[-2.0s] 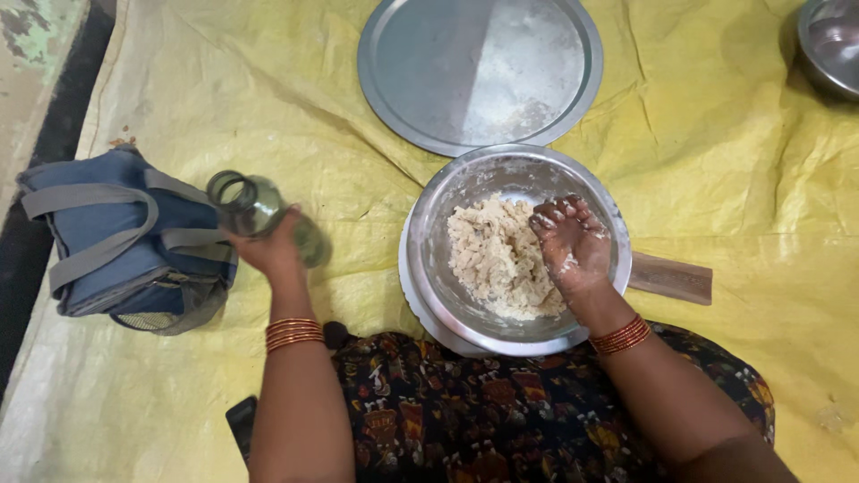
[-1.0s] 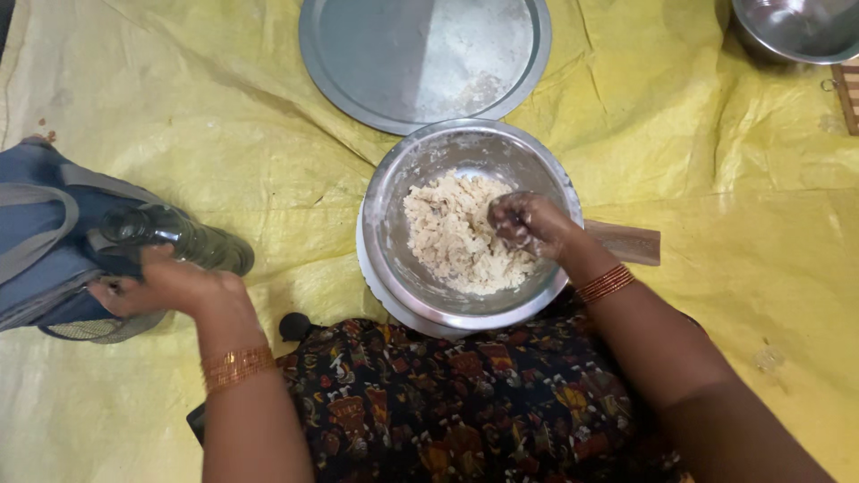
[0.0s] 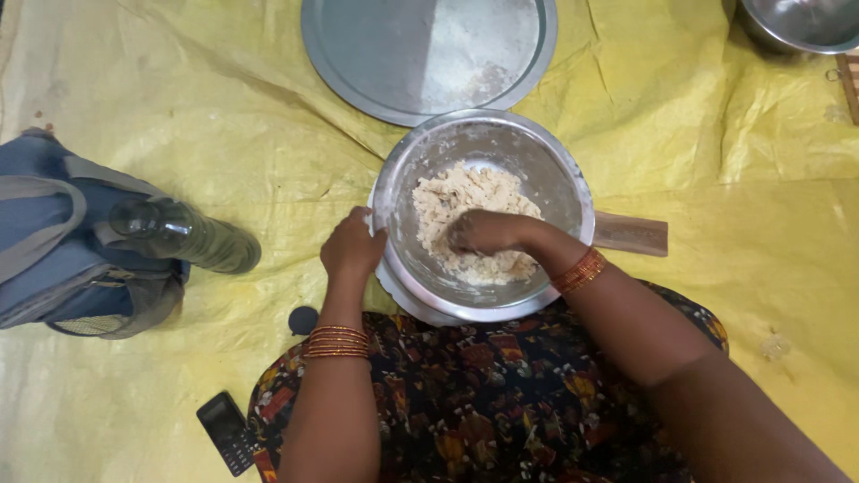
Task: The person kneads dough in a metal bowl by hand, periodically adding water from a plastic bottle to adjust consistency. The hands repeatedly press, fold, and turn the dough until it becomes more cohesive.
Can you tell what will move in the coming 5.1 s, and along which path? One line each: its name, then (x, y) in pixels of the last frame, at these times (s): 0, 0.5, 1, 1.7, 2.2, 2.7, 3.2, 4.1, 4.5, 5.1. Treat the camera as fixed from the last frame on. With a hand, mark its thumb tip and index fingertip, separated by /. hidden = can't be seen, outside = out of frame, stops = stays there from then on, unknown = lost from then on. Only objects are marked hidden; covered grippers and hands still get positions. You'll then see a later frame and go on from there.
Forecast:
right hand: (453, 241)/(471, 250) (406, 160)/(410, 172) (455, 169)/(456, 166) (441, 278)/(417, 262) (524, 278)/(486, 262) (473, 226)/(424, 224) (494, 190)/(486, 172) (493, 265)/(468, 270) (472, 257)/(448, 261) (479, 221)/(469, 172)

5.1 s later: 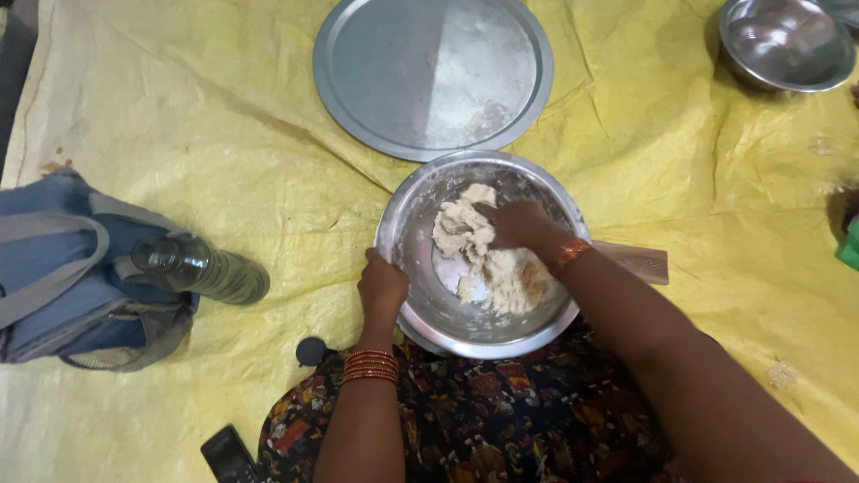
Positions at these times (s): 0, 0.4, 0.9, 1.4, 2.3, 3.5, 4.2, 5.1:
pale lump of dough: (489, 252) (484, 259) (477, 262) (481, 256) (471, 260) (490, 260) stops
left hand: (395, 266)/(375, 255) (397, 263)/(378, 254) (397, 263)/(377, 253) (398, 266)/(376, 251) (399, 267)/(377, 235) (394, 259)/(366, 236) stops
right hand: (489, 253)/(478, 204) (493, 297)/(457, 244) (482, 277)/(467, 244) (491, 250)/(495, 207) (452, 292)/(414, 258) (516, 299)/(495, 239) (510, 258)/(490, 232) (515, 262)/(466, 230)

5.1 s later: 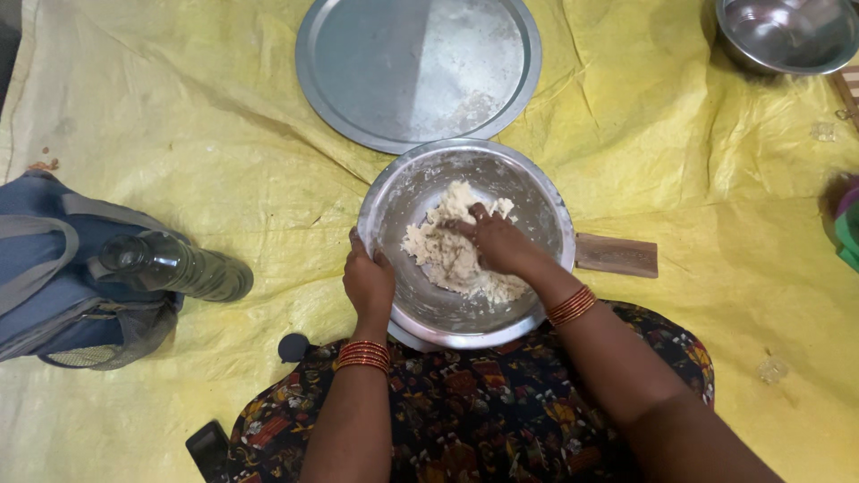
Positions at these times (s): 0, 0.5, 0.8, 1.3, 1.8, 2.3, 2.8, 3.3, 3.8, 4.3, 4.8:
large steel mixing bowl: (466, 243) (462, 245) (464, 243) (464, 245) (464, 245) (465, 244) (468, 245) (468, 245) (469, 254) (475, 258) (473, 250)
right hand: (493, 254)/(444, 222) (501, 237)/(503, 216) (474, 288)/(491, 261) (455, 279)/(444, 275) (451, 318)/(442, 292) (506, 272)/(504, 261) (430, 289)/(438, 276) (445, 202)/(453, 177) (421, 298)/(419, 271) (440, 317)/(420, 274) (438, 240)/(432, 224)

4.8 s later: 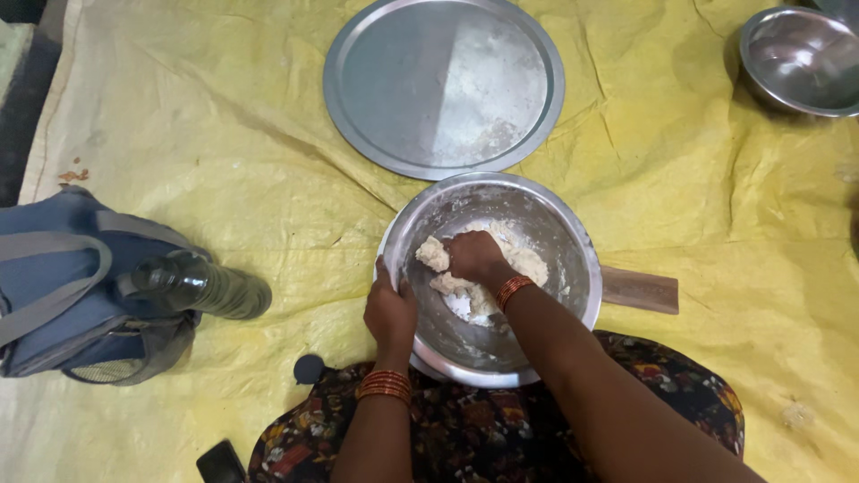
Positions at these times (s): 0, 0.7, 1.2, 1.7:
right hand: (454, 266)/(448, 249) (477, 265)/(483, 211) (507, 328)/(486, 302) (450, 302)/(436, 267)

